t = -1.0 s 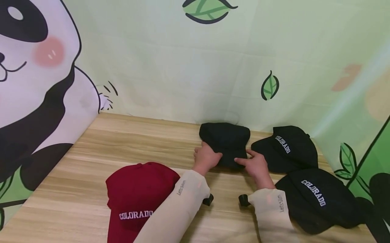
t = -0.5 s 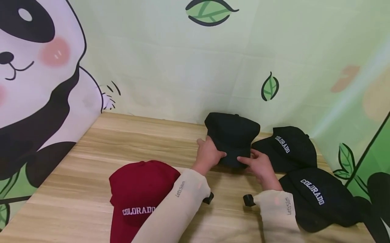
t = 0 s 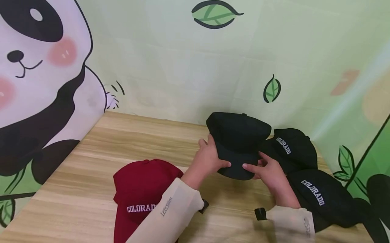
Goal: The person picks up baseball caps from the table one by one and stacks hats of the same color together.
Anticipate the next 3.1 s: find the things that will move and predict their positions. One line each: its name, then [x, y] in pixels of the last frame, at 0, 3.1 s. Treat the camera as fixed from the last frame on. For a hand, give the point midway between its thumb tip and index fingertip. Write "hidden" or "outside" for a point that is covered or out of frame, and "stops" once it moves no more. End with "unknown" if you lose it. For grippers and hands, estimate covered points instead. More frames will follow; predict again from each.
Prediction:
plain black baseball cap: [238, 142] [221, 211]
left hand: [216, 146] [199, 232]
right hand: [245, 154] [234, 228]

